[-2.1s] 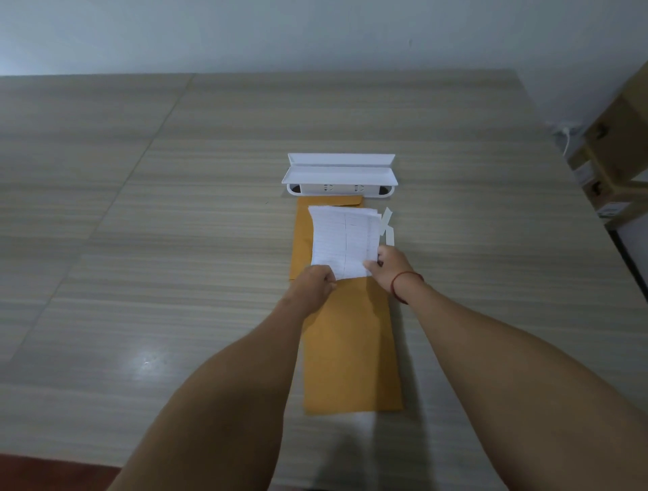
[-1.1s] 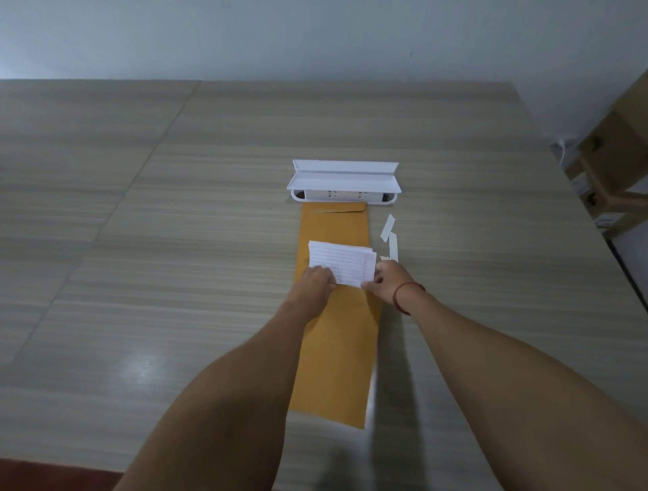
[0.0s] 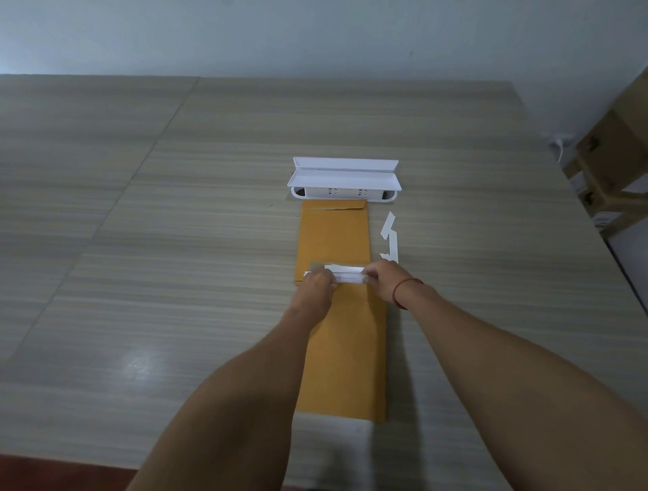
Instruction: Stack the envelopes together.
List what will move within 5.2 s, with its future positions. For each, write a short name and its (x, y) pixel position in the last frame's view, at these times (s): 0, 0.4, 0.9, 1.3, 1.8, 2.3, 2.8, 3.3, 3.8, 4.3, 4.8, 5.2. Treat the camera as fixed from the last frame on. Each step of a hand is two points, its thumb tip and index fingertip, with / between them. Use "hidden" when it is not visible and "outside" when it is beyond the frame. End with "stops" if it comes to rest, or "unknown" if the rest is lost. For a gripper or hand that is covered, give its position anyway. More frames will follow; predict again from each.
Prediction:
orange envelope with patched flap: (342, 346) (341, 348) (357, 353) (358, 358) (365, 368) (364, 368) (364, 368) (365, 371) (362, 371) (369, 376) (362, 375) (360, 370)
white adhesive backing strip: (344, 268) (344, 268) (344, 268) (344, 268) (344, 268) (347, 298) (345, 298) (357, 304) (389, 271) stops
left hand: (329, 283)/(330, 288) (335, 279)/(331, 275) (336, 287)/(333, 285) (339, 292)/(337, 294) (338, 310)/(323, 281) (338, 311)/(324, 284) (339, 311)/(324, 283) (341, 313)/(324, 284) (344, 313)/(330, 273) (335, 326)/(342, 301) (334, 355)/(345, 318) (327, 347)/(328, 315)
right hand: (365, 277)/(360, 282) (364, 274)/(363, 276) (373, 287)/(369, 294) (383, 298)/(379, 303) (370, 298)/(375, 294) (368, 291)/(371, 298) (369, 290)/(368, 295) (379, 301)/(378, 301) (402, 293)/(394, 288) (379, 319)/(370, 311) (380, 358)/(375, 316) (389, 358)/(391, 319)

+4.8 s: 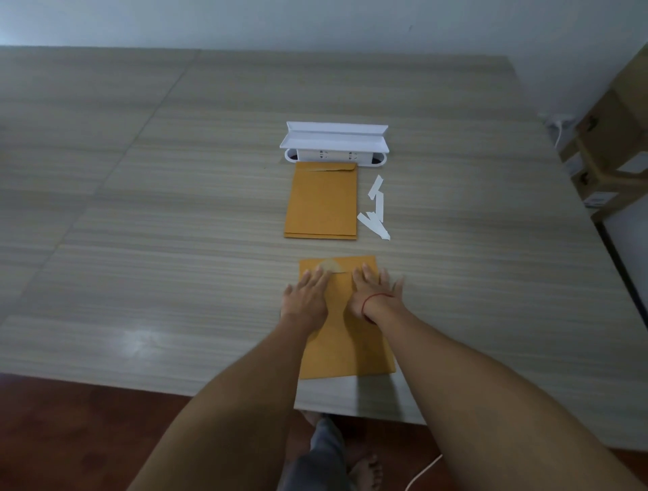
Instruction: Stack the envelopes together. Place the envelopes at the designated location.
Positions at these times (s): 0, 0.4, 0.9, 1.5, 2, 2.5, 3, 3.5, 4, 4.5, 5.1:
orange envelope with patched flap: (343, 317) (341, 313) (340, 313) (323, 317) (315, 267) (320, 205) (319, 203) (301, 197) (315, 213) (316, 209) outside
stack of orange envelopes: (322, 200) (322, 200) (322, 200) (322, 200) (322, 200) (320, 204) (318, 208) (300, 199) (314, 210) (315, 206) hidden
left hand: (317, 297)/(329, 265) (311, 290)/(313, 264) (329, 294)/(337, 267) (306, 303)/(264, 298) (301, 251)/(265, 241) (312, 193)/(284, 189) (312, 191)/(281, 187) (296, 187)/(264, 183) (309, 211)/(275, 199) (301, 210)/(275, 202) outside/(641, 210)
right hand: (360, 301)/(357, 266) (369, 301)/(373, 268) (358, 298)/(368, 271) (339, 303)/(362, 289) (330, 264)/(344, 260) (344, 196)/(345, 198) (330, 192)/(351, 193) (310, 187)/(329, 178) (333, 213)/(349, 196) (338, 215)/(355, 202) outside

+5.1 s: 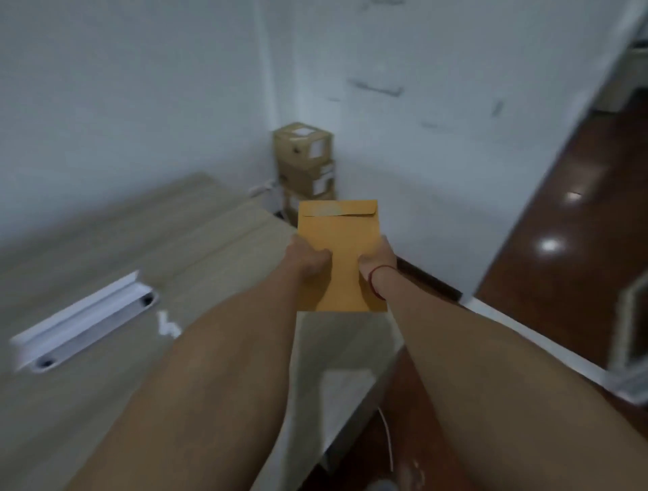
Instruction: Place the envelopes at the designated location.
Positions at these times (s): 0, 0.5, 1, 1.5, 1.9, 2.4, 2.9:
orange envelope with patched flap: (341, 255) outside outside outside hidden hidden hidden
left hand: (333, 248)/(300, 239) outside/(600, 230) outside outside unknown
right hand: (361, 252)/(375, 238) outside outside unknown

